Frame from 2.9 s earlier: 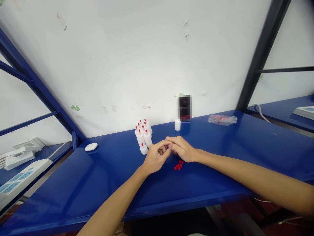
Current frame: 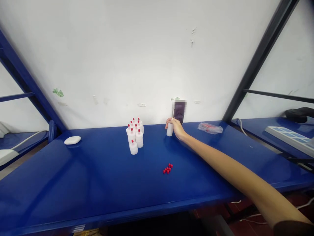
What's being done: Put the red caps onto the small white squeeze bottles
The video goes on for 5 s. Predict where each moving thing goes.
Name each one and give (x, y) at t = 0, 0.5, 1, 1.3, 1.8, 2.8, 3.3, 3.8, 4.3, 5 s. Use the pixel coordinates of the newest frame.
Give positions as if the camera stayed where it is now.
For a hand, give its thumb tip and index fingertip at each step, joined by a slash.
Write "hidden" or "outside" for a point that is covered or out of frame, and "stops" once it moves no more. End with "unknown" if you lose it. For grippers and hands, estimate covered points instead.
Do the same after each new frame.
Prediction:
stack of white nozzle lids: (170, 129) (172, 135) (173, 135) (173, 135) (173, 135) (173, 135) (166, 146) (164, 145) (163, 146) (166, 149)
white nozzle lid: hidden hidden hidden hidden hidden hidden (167, 140) (165, 144) (164, 145) (166, 147)
small red cap: hidden hidden hidden hidden hidden hidden (158, 140) (161, 143) (160, 142) (160, 147)
right hand: (170, 122)/(168, 122) (170, 128)/(168, 131) (179, 119)/(183, 123) (178, 119)/(182, 124) (179, 119)/(182, 124) (174, 124)/(170, 120) (159, 143)/(159, 140) (157, 148)/(159, 148) (159, 151)/(158, 150) (160, 146)/(161, 154)

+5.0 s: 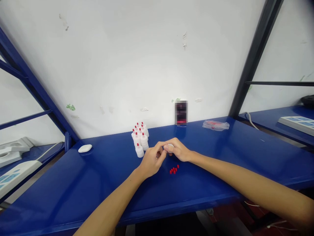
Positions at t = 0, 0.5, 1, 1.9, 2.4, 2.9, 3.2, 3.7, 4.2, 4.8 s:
stack of white nozzle lids: (170, 149) (170, 149) (172, 144) (173, 142) (167, 150) (168, 151) (169, 152) (169, 151) (172, 146) (168, 147)
white nozzle lid: (169, 147) (159, 148) (137, 142) hidden hidden hidden hidden hidden hidden hidden
white nozzle lid: hidden hidden hidden (173, 139) (167, 149) (167, 149) (169, 151) (168, 149) (135, 143) (138, 144)
small red cap: (163, 148) (154, 146) (136, 139) hidden hidden hidden hidden hidden hidden hidden
small red cap: hidden hidden hidden (172, 168) (164, 150) hidden hidden hidden (134, 139) (135, 139)
left hand: (166, 151)/(169, 148) (155, 145)/(155, 146) (140, 140)/(135, 144) (170, 170)/(166, 170) (163, 151)/(164, 150) (162, 153)/(162, 153) (164, 155)/(163, 155) (163, 152)/(162, 153) (136, 139)/(133, 143) (142, 140)/(142, 142)
right hand: (163, 147)/(165, 155) (164, 142)/(168, 152) (167, 134)/(166, 144) (166, 140)/(167, 143) (162, 152)/(164, 153) (162, 151)/(167, 155) (162, 154)/(169, 157) (163, 150)/(167, 156) (168, 135)/(165, 144) (162, 147)/(163, 149)

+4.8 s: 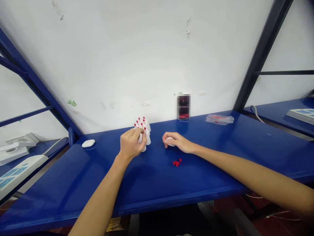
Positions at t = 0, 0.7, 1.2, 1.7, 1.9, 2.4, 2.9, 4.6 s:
white nozzle lid: hidden hidden hidden (171, 142) (170, 142) (170, 142) (169, 142) (155, 152)
small red cap: hidden (175, 162) (172, 154) (169, 150) (168, 148) (166, 144) (166, 142) (153, 148)
left hand: (144, 135)/(144, 137) (173, 160)/(174, 162) (170, 155)/(173, 155) (166, 147)/(169, 145) (166, 146)/(170, 145) (167, 148)/(169, 145) (165, 147)/(166, 146) unknown
right hand: (165, 141)/(165, 143) (166, 137)/(164, 138) (166, 136)/(168, 144) (165, 143)/(168, 149) (165, 143)/(168, 150) (165, 143)/(168, 149) (165, 144)/(166, 149) (166, 140)/(167, 144)

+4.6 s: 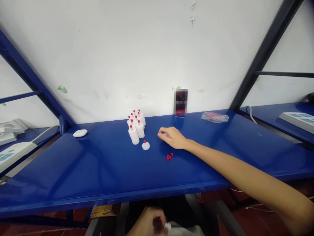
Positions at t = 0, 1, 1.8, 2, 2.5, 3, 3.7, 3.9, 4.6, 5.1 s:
white nozzle lid: hidden hidden (165, 134) (168, 134) (158, 136) (147, 138) stops
white nozzle lid: hidden hidden hidden hidden hidden hidden hidden (166, 132) (163, 136) (162, 138)
small red cap: hidden hidden (164, 138) (165, 130) (153, 132) (142, 134) (145, 136) stops
small red cap: hidden hidden hidden hidden hidden (167, 154) (167, 154) (167, 154) (160, 137) hidden
right hand: (159, 135)/(160, 138) (159, 132)/(161, 136) (160, 129)/(163, 139) (165, 124)/(164, 139) (160, 135)/(164, 143) (159, 131)/(161, 138) (165, 128)/(161, 129) (164, 131)/(160, 130) (160, 139)/(158, 138) (158, 140)/(156, 144)

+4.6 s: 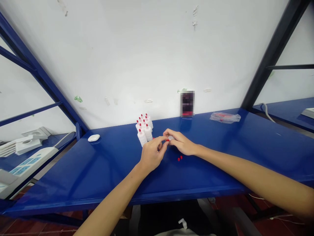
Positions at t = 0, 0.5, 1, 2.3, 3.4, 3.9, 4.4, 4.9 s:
white nozzle lid: (171, 138) (171, 141) hidden (154, 140) (154, 140) (154, 140) (154, 140) hidden
white nozzle lid: hidden hidden hidden (175, 138) (169, 142) (155, 135) stops
white nozzle lid: hidden hidden hidden hidden hidden (182, 145) (179, 142) (177, 138)
small red cap: (168, 140) hidden hidden (153, 136) (153, 136) hidden hidden hidden
small red cap: (179, 159) (179, 159) (179, 159) (179, 159) hidden (152, 132) stops
small red cap: (181, 157) (181, 157) (181, 157) (181, 157) (181, 157) (181, 157) (181, 157) (172, 148)
left hand: (166, 143)/(167, 140) (167, 146)/(169, 143) (166, 147)/(169, 144) (179, 161)/(175, 157) (170, 145)/(174, 143) (152, 136)/(152, 133) (169, 152)/(173, 148) (172, 150)/(173, 149)
right hand: (169, 142)/(166, 141) (167, 143)/(165, 147) (166, 143)/(164, 145) (171, 133)/(171, 139) (169, 141)/(169, 146) (178, 155)/(179, 154) (177, 151)/(178, 151) (177, 140)/(172, 139)

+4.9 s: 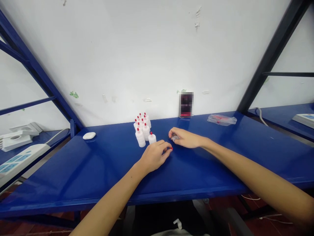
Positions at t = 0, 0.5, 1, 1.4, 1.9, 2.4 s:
white nozzle lid: (175, 138) (167, 140) (167, 140) (163, 139) (164, 140) (163, 137)
small red cap: (171, 148) (162, 141) (163, 142) hidden hidden hidden
left hand: (170, 150)/(171, 150) (162, 143)/(163, 142) (163, 144)/(165, 143) (164, 144)/(167, 143) (164, 145)/(166, 144) (162, 142)/(164, 140)
right hand: (175, 141)/(170, 139) (167, 142)/(164, 144) (166, 143)/(162, 141) (163, 146)/(161, 138) (162, 146)/(160, 137) (161, 143)/(161, 133)

